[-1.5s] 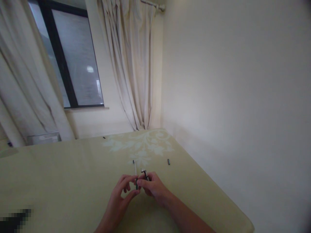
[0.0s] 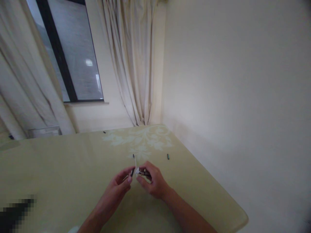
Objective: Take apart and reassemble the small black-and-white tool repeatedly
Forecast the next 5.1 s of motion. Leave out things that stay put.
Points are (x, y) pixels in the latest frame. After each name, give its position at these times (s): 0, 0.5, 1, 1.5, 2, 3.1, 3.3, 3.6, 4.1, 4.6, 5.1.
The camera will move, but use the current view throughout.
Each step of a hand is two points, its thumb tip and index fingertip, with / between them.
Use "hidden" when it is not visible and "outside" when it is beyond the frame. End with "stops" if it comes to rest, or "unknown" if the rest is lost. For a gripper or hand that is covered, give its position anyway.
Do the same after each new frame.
left hand: (132, 177)/(135, 168) (131, 175)/(131, 163) (131, 177)/(131, 165) (132, 177)/(131, 165) (132, 178)/(132, 165) (134, 178)/(135, 165) stops
right hand: (138, 178)/(137, 173) (137, 172)/(134, 175) (136, 173)/(133, 174) (134, 176)/(134, 173) (135, 176)/(136, 173) (138, 175)/(139, 173) (138, 175)/(139, 173) (136, 177)/(138, 175) (137, 175)/(139, 174) (137, 176)/(138, 174) (136, 178)/(138, 176)

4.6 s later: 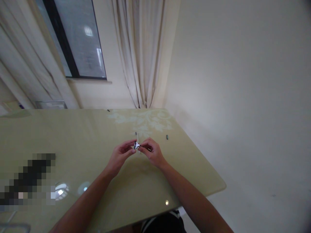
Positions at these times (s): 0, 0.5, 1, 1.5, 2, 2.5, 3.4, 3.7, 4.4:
black-and-silver razor handle: (144, 147) (144, 148) (144, 146) (144, 148) (144, 147) (144, 147) (143, 148) (143, 149) (156, 136)
dark razor cartridge: (135, 145) (135, 147) (135, 145) (135, 146) (135, 145) (134, 144) (133, 146) (134, 146) (146, 133)
left hand: (136, 149)/(136, 140) (137, 151)/(137, 142) (136, 149)/(136, 142) (136, 150)/(137, 141) (136, 149)/(136, 141) (135, 148)/(135, 141) (135, 149)/(135, 146) (135, 150)/(135, 147) (136, 152)/(135, 143)
right hand: (138, 148)/(140, 148) (138, 150)/(139, 149) (137, 148)/(140, 148) (137, 149)/(139, 149) (137, 147)/(139, 147) (137, 148)/(138, 147) (138, 149)/(136, 146) (138, 150)/(136, 147) (148, 138)/(147, 136)

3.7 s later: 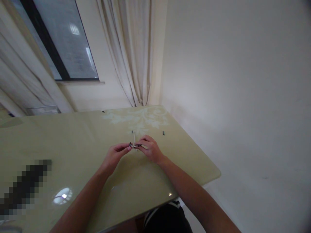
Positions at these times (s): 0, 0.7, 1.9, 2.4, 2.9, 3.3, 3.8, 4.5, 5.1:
black-and-silver razor handle: (139, 146) (151, 132) hidden (169, 132) stops
dark razor cartridge: (131, 144) (142, 130) hidden hidden hidden (166, 127) stops
green-striped razor cartridge: (164, 133) (164, 133) (164, 133) (164, 133) (153, 136) (134, 143) (138, 146) (140, 148) (129, 141)
white toothbrush with dark bristles: (135, 138) (135, 138) (142, 131) (174, 121) (164, 125) (142, 134) (142, 138) (141, 139) (141, 142)
left hand: (132, 148)/(132, 145) (133, 149)/(133, 141) (137, 141)/(135, 146) (161, 135)/(159, 131) (153, 137)/(152, 135) (135, 146)/(133, 141) (140, 147)/(139, 142) (142, 149)/(140, 143) (132, 143)/(128, 140)
right hand: (135, 147)/(133, 145) (145, 135)/(143, 133) (157, 126)/(156, 129) (171, 122)/(165, 127) (163, 124)/(159, 129) (139, 141)/(141, 145) (139, 142)/(140, 146) (137, 146)/(138, 148) (142, 142)/(140, 146)

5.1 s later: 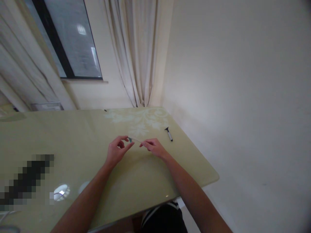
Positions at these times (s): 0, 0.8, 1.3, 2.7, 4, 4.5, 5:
green-striped razor cartridge: (130, 140) (130, 141) (131, 141) (132, 142) (132, 145) stops

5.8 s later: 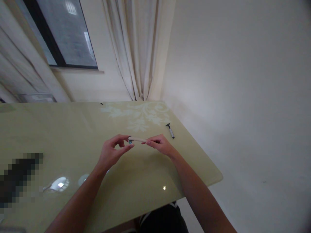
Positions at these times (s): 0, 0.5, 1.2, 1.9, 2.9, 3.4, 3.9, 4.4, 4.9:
white toothbrush with dark bristles: (145, 140) (145, 140) (146, 142) (145, 144) (146, 143) (146, 143) (146, 145) stops

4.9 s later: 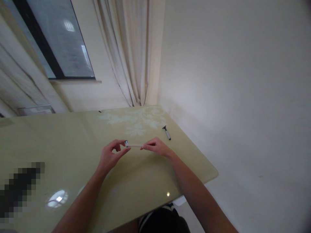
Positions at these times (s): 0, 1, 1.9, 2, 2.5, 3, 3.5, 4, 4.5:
green-striped razor cartridge: (126, 144) (150, 142) (155, 135) stops
white toothbrush with dark bristles: (142, 147) (175, 125) (173, 129) stops
left hand: (129, 147)/(126, 142) (150, 144)/(149, 140) (156, 137)/(155, 133) (155, 137)/(154, 133) (153, 138)/(154, 133) (155, 137)/(154, 134) (151, 143)/(149, 146) (141, 144)/(140, 150) (143, 141)/(144, 131)
right hand: (143, 145)/(142, 147) (174, 125)/(171, 127) (168, 133)/(169, 136) (167, 133)/(169, 136) (166, 133)/(167, 136) (165, 133)/(167, 136) (158, 129)/(158, 133) (137, 147)/(136, 150) (171, 130)/(170, 125)

